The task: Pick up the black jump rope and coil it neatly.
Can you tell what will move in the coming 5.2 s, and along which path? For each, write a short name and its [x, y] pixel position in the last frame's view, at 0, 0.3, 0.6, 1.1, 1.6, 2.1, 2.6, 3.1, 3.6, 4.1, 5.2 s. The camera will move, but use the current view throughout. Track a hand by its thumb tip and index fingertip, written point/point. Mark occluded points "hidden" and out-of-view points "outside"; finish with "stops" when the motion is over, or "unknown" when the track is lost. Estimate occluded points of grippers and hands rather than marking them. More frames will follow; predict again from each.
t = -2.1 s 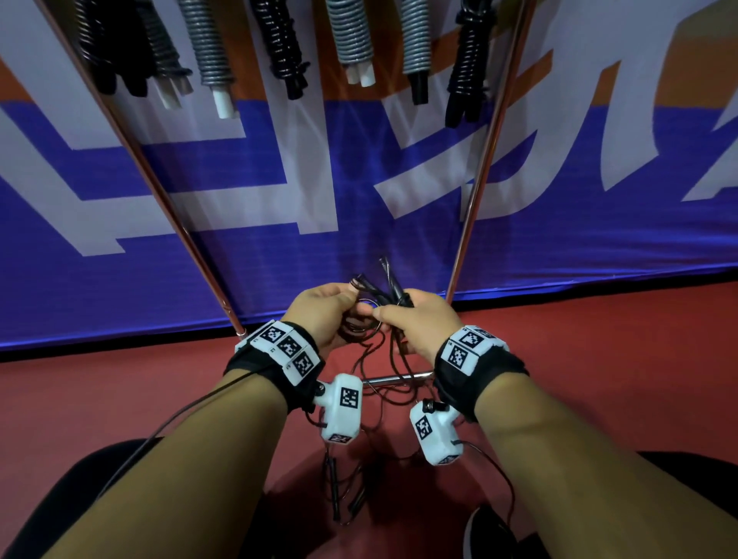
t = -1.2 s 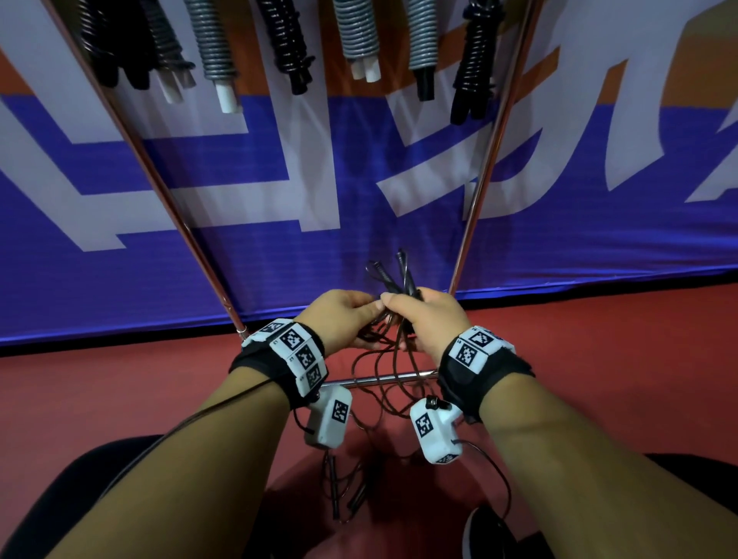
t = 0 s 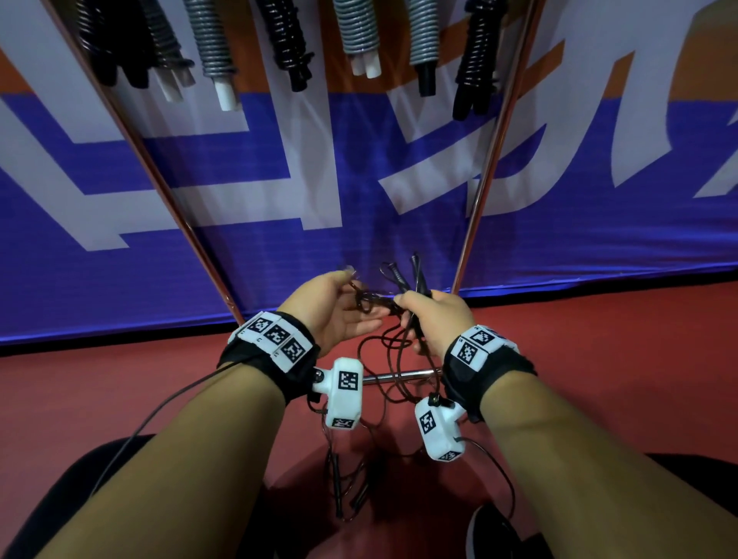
black jump rope: [406, 307] [404, 301] [411, 294] [403, 300] [380, 336] [394, 346] [400, 311] [420, 296] [391, 346] [408, 310] [396, 339]
left hand: [352, 279]/[369, 291] [377, 290]/[366, 282] [379, 342]/[360, 301] [404, 328]/[401, 352] [373, 349]/[373, 339] [382, 333]/[397, 323] [389, 360]/[369, 344] [393, 308]/[402, 316] [366, 338]/[372, 334] [373, 338]/[384, 327] [392, 328]/[391, 327]
right hand: [398, 298]/[403, 310] [395, 294]/[401, 306] [395, 290]/[410, 304] [387, 296]/[401, 308] [373, 352]/[385, 354] [399, 369]/[415, 370] [394, 331]/[405, 328] [411, 271]/[416, 292] [381, 358]/[393, 363] [410, 323]/[423, 337] [395, 353]/[405, 364]

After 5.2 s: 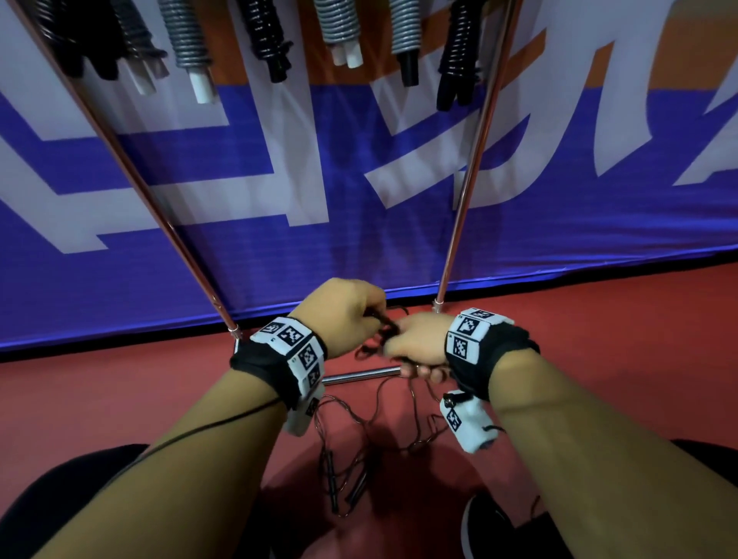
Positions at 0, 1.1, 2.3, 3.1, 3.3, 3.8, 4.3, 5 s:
black jump rope: [386, 334] [397, 305] [445, 288] [374, 406] [389, 372] [427, 313] [400, 322] [400, 310]
left hand: [381, 323]/[381, 322] [368, 312]/[364, 323] [319, 347]/[320, 357] [341, 305]/[328, 309] [376, 316]/[364, 308] [371, 349]/[370, 350] [356, 325]/[360, 322] [377, 287]/[381, 286]
right hand: [386, 347]/[395, 358] [375, 288]/[377, 326] [453, 288]/[442, 296] [352, 406]/[384, 426] [387, 382]/[404, 394] [409, 289]/[415, 301] [370, 299]/[379, 328] [391, 316]/[394, 321]

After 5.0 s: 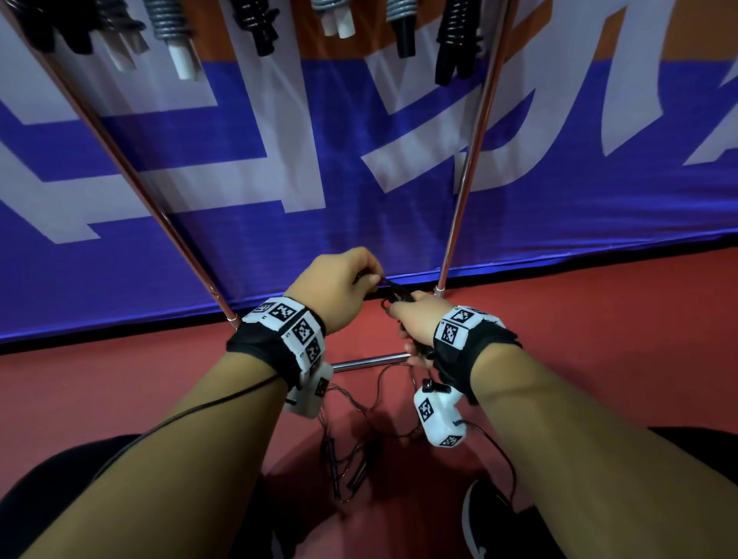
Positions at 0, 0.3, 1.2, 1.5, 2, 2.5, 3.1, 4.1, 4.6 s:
black jump rope: [399, 297] [412, 327] [363, 330] [364, 337] [395, 309] [391, 299] [398, 297] [372, 325] [372, 330]
left hand: [374, 274]/[379, 272] [367, 263]/[380, 252] [370, 262]/[366, 278] [353, 255]/[352, 265] [360, 298]/[365, 293] [323, 281]/[341, 274] [352, 273]/[343, 266] [370, 276]/[346, 281] [350, 268]/[334, 264]
right hand: [389, 303]/[393, 308] [387, 293]/[388, 310] [352, 345]/[354, 336] [355, 351]/[360, 348] [387, 320]/[396, 324] [379, 308]/[387, 315] [386, 308]/[395, 314] [360, 339]/[372, 341] [358, 344]/[373, 347]

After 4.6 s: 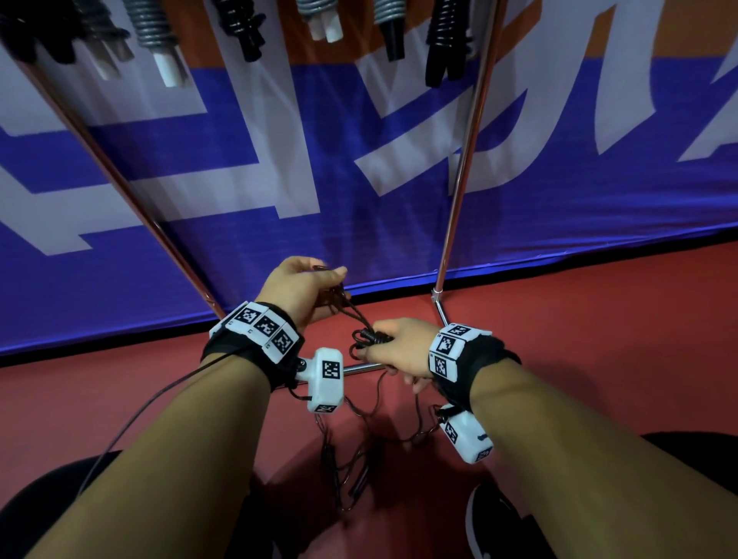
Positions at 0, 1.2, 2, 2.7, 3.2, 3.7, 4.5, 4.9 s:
black jump rope: [369, 337] [391, 320] [390, 306] [404, 319] [387, 312] [383, 311] [378, 308] [384, 301]
left hand: [345, 274]/[329, 270] [353, 293]/[347, 286] [345, 306]/[335, 307] [371, 324]/[373, 307] [356, 286]/[369, 277] [369, 291]/[364, 283] [374, 288]/[371, 300] [370, 277]/[369, 284]
right hand: [355, 351]/[370, 353] [379, 331]/[389, 333] [377, 314]/[388, 317] [374, 275]/[380, 295] [367, 292]/[370, 303] [369, 291]/[375, 305] [373, 269]/[376, 296] [380, 266]/[384, 292]

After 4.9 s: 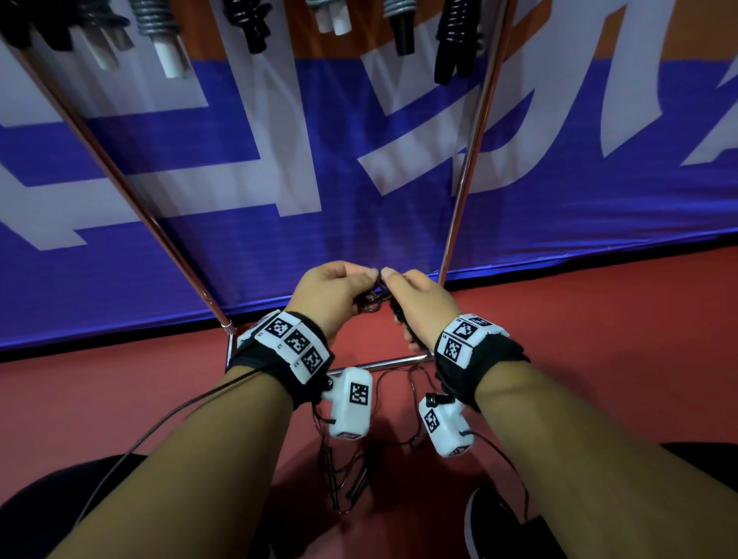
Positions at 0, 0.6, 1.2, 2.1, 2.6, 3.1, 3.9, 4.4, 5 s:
black jump rope: [387, 302] [379, 305] [379, 307] [375, 310] [369, 302] [386, 313] [373, 305] [373, 301] [373, 312]
right hand: [384, 267]/[387, 292] [375, 277]/[374, 285] [377, 286]/[380, 289] [375, 278]/[375, 290] [379, 275]/[380, 288] [385, 264]/[379, 279] [380, 267]/[375, 285] [382, 266]/[375, 285] [384, 282]/[382, 300]

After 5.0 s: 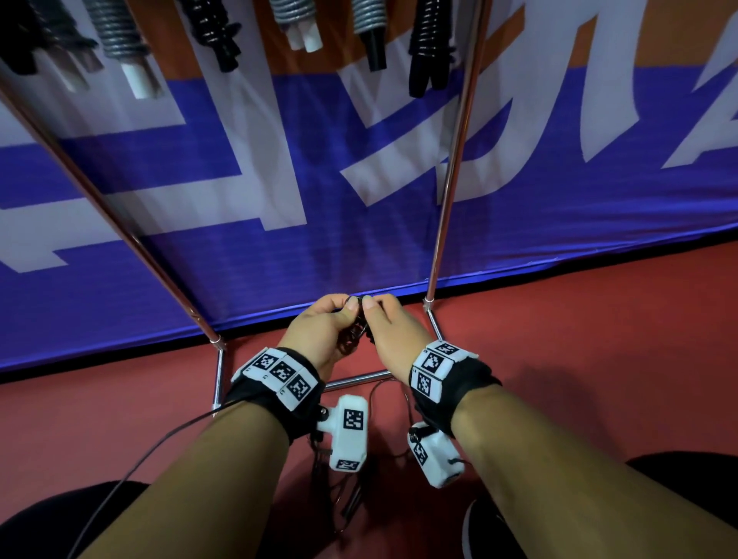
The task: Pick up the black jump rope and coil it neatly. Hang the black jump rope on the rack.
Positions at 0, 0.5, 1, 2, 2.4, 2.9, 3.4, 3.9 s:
black jump rope: [359, 326] [372, 335] [361, 323] [366, 338] [366, 347] [356, 310] [270, 248] outside
left hand: [358, 304]/[359, 305] [365, 300]/[363, 304] [357, 299]/[360, 306] [357, 311]/[351, 300] [353, 298]/[348, 304] [347, 273]/[346, 276] [236, 176]/[227, 187] outside
right hand: [369, 295]/[367, 314] [369, 289]/[361, 305] [370, 290]/[365, 299] [366, 304]/[358, 316] [347, 318]/[346, 319] [333, 308]/[340, 305] [261, 202]/[259, 203] outside

